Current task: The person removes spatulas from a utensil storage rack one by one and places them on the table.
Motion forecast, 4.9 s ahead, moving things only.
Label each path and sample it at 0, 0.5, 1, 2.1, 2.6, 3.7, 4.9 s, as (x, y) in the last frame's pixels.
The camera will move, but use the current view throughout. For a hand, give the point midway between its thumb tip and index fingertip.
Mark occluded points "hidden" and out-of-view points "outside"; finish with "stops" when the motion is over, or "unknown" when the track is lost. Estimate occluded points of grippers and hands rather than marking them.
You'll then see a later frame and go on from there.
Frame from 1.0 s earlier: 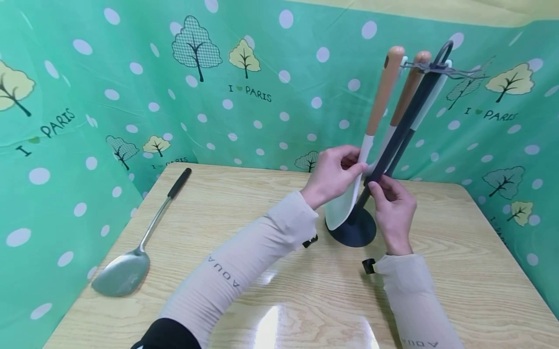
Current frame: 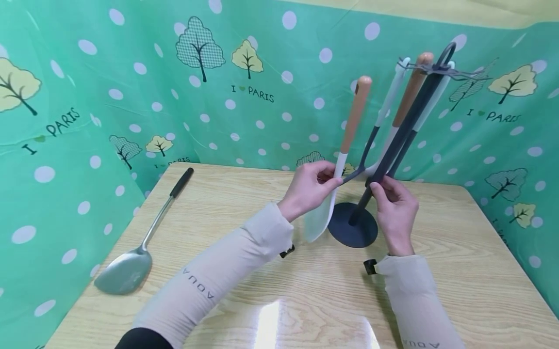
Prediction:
white spatula with wooden handle: (341, 165) (329, 175) (314, 184) (274, 191) (260, 192) (219, 199) (192, 217)
left hand: (340, 178) (329, 188) (313, 196) (273, 199) (259, 200) (217, 203) (189, 217)

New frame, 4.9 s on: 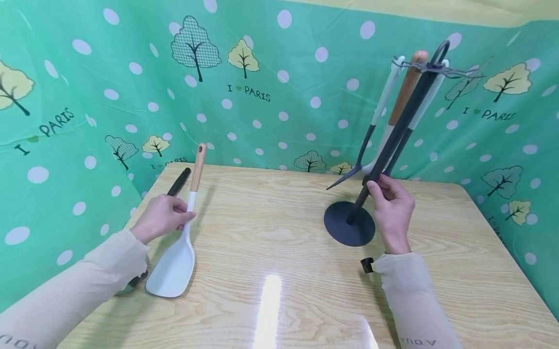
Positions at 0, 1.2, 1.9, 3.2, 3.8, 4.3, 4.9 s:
white spatula with wooden handle: (189, 217) (191, 226) (192, 228) (194, 230) (195, 229) (195, 229) (208, 211)
left hand: (186, 217) (190, 223) (190, 224) (189, 228) (189, 229) (189, 229) (193, 217)

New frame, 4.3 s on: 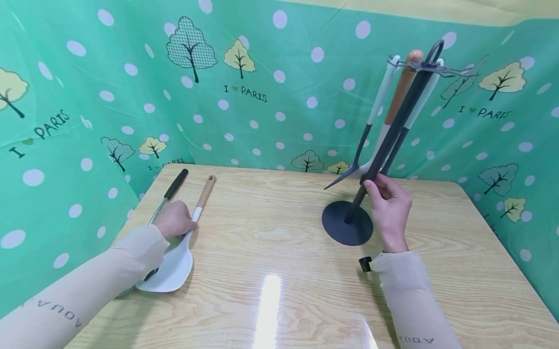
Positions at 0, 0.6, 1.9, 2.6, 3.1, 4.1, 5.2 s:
left hand: (187, 230) (190, 218) (256, 209) (297, 195) (331, 178) (359, 143) (359, 146)

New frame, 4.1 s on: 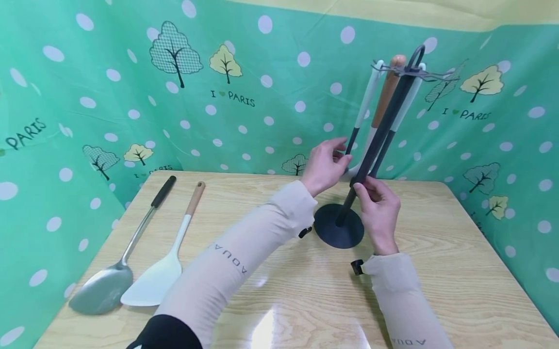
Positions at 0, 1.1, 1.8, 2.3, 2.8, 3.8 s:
dark spatula with mint handle: (353, 138) (348, 141) (339, 146) (337, 153) (337, 154) (323, 153)
left hand: (347, 146) (346, 149) (336, 157) (335, 166) (336, 165) (324, 163)

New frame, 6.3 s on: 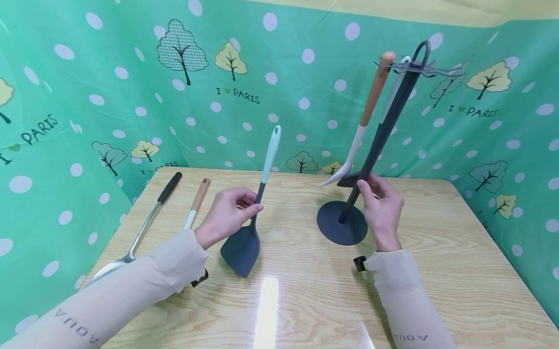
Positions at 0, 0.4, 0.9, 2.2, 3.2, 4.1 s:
dark spatula with mint handle: (257, 202) (248, 206) (233, 207) (217, 218) (216, 226) (217, 229)
left hand: (257, 206) (249, 211) (235, 210) (216, 218) (215, 221) (213, 228)

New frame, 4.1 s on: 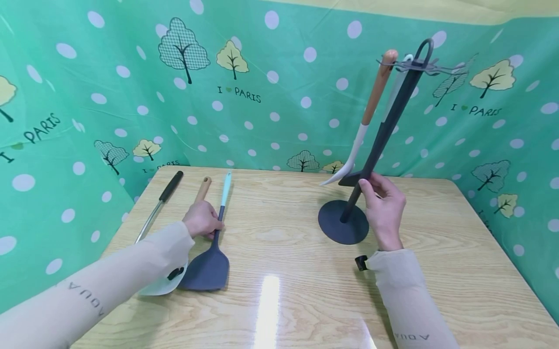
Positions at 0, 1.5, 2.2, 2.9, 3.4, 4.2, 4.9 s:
dark spatula with mint handle: (218, 228) (222, 229) (222, 242) stops
left hand: (215, 227) (217, 229) (222, 222) (270, 202) (302, 179) (341, 161) (356, 146)

